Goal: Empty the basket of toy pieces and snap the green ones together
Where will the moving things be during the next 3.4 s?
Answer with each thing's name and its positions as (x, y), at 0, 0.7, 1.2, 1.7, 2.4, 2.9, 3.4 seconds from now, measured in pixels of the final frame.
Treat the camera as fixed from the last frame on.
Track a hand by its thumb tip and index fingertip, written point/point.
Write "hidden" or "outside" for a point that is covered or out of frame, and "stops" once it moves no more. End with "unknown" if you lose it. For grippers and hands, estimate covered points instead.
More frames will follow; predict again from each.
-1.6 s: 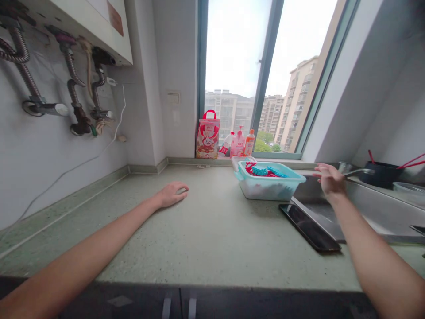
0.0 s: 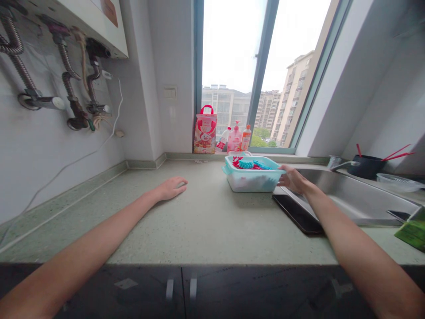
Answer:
light blue plastic basket of toy pieces: (254, 175) (207, 184) (206, 183) (207, 187) stops
clear lid with teal handle: (239, 155) (239, 155) (239, 155) (238, 157) (235, 152) (209, 120) (164, 145)
left hand: (187, 189)/(188, 185) (175, 165)/(179, 161) (180, 167)/(183, 162) (179, 169)/(184, 162) (178, 167)/(180, 162) (179, 167)/(182, 164) (171, 162)/(180, 157)
right hand: (277, 169)/(276, 172) (238, 177)/(228, 176) (245, 167)/(247, 163) (241, 165)/(245, 157) (241, 167)/(243, 159) (240, 152)/(242, 141) (224, 160)/(222, 160)

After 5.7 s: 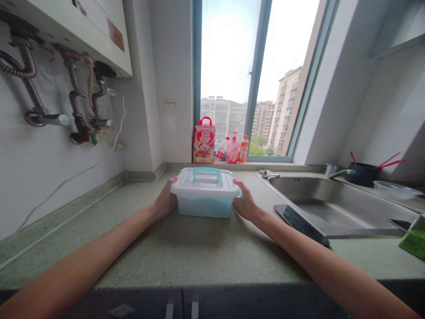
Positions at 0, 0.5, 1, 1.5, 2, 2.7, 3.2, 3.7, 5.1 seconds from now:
right hand: (233, 181)/(225, 182) (233, 182)/(229, 182) (234, 182)/(230, 180) (233, 182)/(232, 177) (234, 183)/(235, 171) (235, 182)/(236, 170) (235, 184)/(236, 170) (235, 183)/(236, 169) (233, 185)/(232, 164)

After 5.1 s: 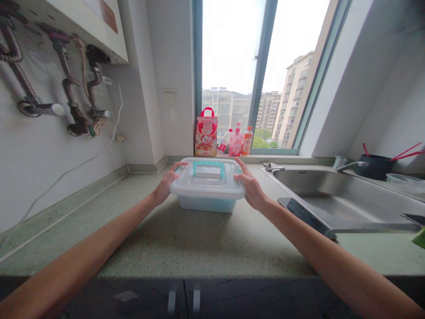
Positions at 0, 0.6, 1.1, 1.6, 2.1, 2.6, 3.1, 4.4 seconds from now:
light blue plastic basket of toy pieces: (208, 193) (208, 193) (209, 192) (216, 190) (215, 191) (213, 192) (214, 191) (216, 189)
clear lid with teal handle: (208, 175) (208, 175) (210, 175) (217, 171) (216, 172) (214, 172) (215, 172) (217, 170)
left hand: (179, 176)/(187, 165) (179, 175)/(187, 164) (176, 168)/(185, 161) (196, 194)/(195, 171) (194, 192)/(192, 176) (193, 187)/(193, 175) (191, 184)/(187, 173) (194, 189)/(190, 177)
right hand: (235, 177)/(235, 156) (235, 177)/(228, 163) (238, 176)/(237, 174) unknown

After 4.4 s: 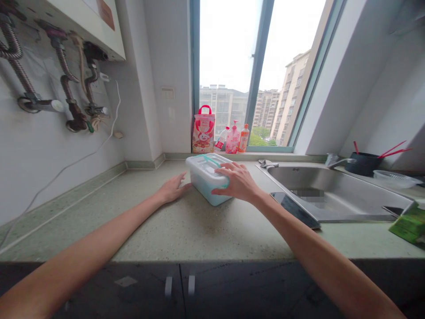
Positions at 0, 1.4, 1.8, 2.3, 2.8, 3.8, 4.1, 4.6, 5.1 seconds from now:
light blue plastic basket of toy pieces: (211, 183) (247, 169) (250, 169) (250, 169) (250, 169) (249, 169) (249, 169) (241, 171) (212, 181)
clear lid with teal handle: (212, 166) (250, 156) (252, 157) (252, 157) (252, 157) (251, 157) (251, 157) (242, 159) (213, 166)
left hand: (190, 184)/(187, 173) (191, 186)/(188, 176) (191, 186)/(189, 178) (191, 189)/(191, 185) (191, 189)/(191, 185) (191, 189)/(191, 185) (191, 189)/(191, 185) (191, 189)/(191, 185) (176, 167)/(182, 166)
right hand: (213, 192)/(215, 172) (243, 167)/(244, 161) (237, 168)/(236, 157) (218, 189)/(223, 194) (219, 190)/(224, 194) (244, 171)/(252, 160) (244, 171)/(251, 160) (242, 172)/(248, 163) (226, 183)/(226, 170)

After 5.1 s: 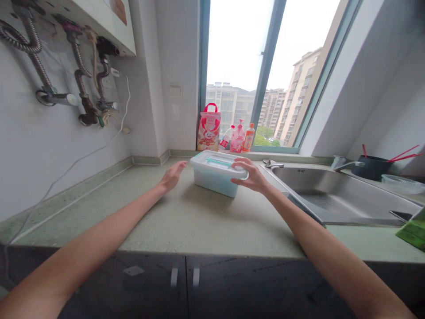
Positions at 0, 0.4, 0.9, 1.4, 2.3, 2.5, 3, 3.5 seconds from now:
light blue plastic basket of toy pieces: (218, 178) (202, 188) (202, 189) (203, 187) (205, 190) stops
clear lid with teal handle: (219, 163) (203, 171) stops
right hand: (232, 180)/(231, 168) (224, 194)/(219, 176) (230, 194)/(224, 167) (240, 173)/(233, 166) (233, 169)/(228, 163) stops

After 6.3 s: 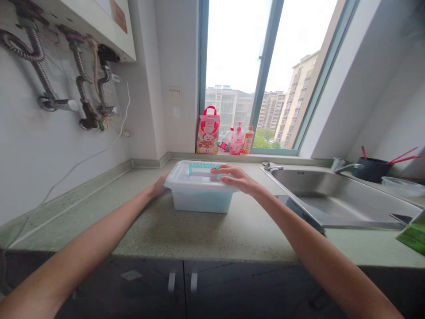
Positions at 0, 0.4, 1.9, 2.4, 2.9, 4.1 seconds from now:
light blue plastic basket of toy pieces: hidden (202, 188) (205, 189) (203, 188) (201, 188) (212, 173)
clear lid with teal handle: (203, 175) (212, 158) (244, 163) stops
right hand: (219, 178)/(211, 173) (230, 169)/(224, 158) (237, 169)/(241, 164) (231, 179)/(234, 166) (226, 179)/(220, 181) (229, 167)/(224, 161)

